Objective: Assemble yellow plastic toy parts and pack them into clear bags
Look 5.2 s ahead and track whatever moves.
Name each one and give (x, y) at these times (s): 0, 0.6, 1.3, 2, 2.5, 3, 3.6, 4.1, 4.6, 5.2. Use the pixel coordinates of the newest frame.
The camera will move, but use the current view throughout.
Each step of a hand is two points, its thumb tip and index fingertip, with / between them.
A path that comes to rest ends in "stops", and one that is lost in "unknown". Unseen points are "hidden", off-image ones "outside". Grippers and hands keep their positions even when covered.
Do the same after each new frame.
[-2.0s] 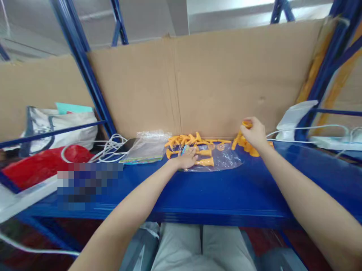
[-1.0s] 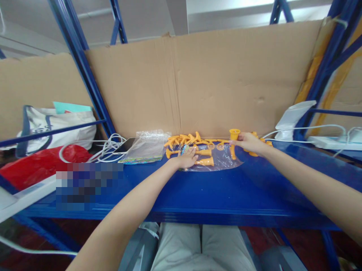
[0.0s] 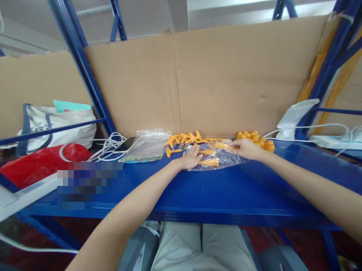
yellow toy horn with T-handle: (229, 147) (222, 148) (216, 154) (217, 154) (215, 153) (214, 152) (211, 150) stops
right hand: (227, 149)/(231, 154) (227, 149)/(225, 151) (222, 156)/(215, 156) (223, 143)/(225, 152) (220, 159)/(218, 153) (224, 156)/(223, 155) (223, 146)/(222, 148) (224, 149)/(224, 150) (222, 148)/(224, 153) (218, 149)/(222, 154)

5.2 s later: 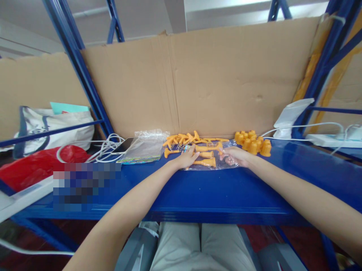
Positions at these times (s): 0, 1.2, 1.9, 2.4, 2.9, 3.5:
left hand: (200, 152)/(197, 144) (202, 155)/(200, 146) (200, 155)/(200, 147) (200, 155)/(199, 148) (201, 154)/(201, 155) (203, 156)/(207, 159)
right hand: (216, 149)/(220, 154) (214, 160)/(212, 162) (219, 155)/(224, 159) (219, 153)/(222, 154) (217, 152)/(217, 153) (214, 160)/(214, 160)

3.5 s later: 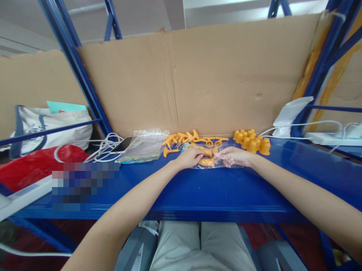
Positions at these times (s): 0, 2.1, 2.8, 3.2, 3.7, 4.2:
yellow toy horn with T-handle: (218, 142) (226, 140) (231, 152) (221, 154) (218, 156) (215, 157)
right hand: (214, 159)/(214, 159) (229, 141)/(225, 141) (231, 155)/(234, 154) (220, 159)/(225, 160) (217, 159)/(221, 160) (217, 156)/(215, 156)

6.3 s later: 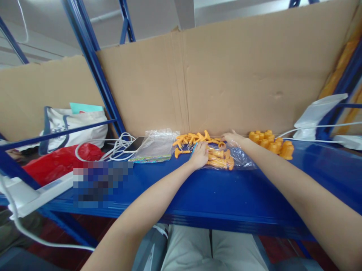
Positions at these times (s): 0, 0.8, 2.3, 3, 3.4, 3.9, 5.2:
yellow toy horn with T-handle: (221, 144) (240, 132) (232, 158) (231, 160) (229, 161) (228, 161) hidden
left hand: (207, 150)/(210, 144) (206, 149)/(209, 144) (213, 148)/(212, 143) (219, 155)/(220, 154) (218, 149)/(220, 153) (218, 150)/(219, 152) (218, 154)/(221, 156)
right hand: (225, 143)/(220, 144) (248, 132)/(241, 132) (226, 159)/(222, 160) (226, 160)/(228, 162) (223, 158)/(223, 160) (221, 158)/(220, 157) (229, 140)/(227, 151)

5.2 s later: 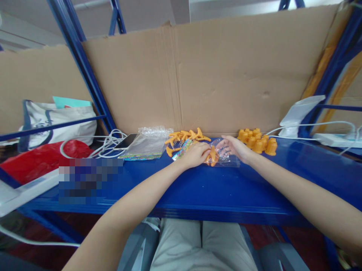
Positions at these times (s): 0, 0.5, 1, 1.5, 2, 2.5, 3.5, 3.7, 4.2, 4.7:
clear plastic bag of yellow toys: (212, 154) (209, 152) (209, 155) (211, 158) (210, 163) (211, 161) (212, 165) stops
left hand: (209, 151)/(211, 153) (197, 145)/(199, 149) (197, 142)/(200, 148) (196, 146)/(192, 153) (197, 146)/(198, 151) (198, 144)/(198, 146) (198, 148)/(196, 145) (198, 149)/(197, 145) (190, 151)/(195, 151) (203, 148)/(197, 155)
right hand: (219, 138)/(217, 148) (219, 143)/(222, 148) (225, 140)/(226, 144) (224, 142)/(236, 154) (225, 150)/(227, 151) unknown

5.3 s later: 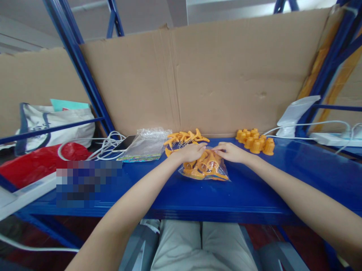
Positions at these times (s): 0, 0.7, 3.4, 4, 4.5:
clear plastic bag of yellow toys: (205, 165) (208, 162) (312, 148) (316, 148) (320, 148)
left hand: (206, 148)/(207, 150) (207, 147)/(209, 152) (202, 144)/(204, 144) (197, 153)/(198, 147) (180, 150)/(182, 147)
right hand: (215, 152)/(209, 153) (210, 143)/(212, 149) (295, 140)/(321, 139) unknown

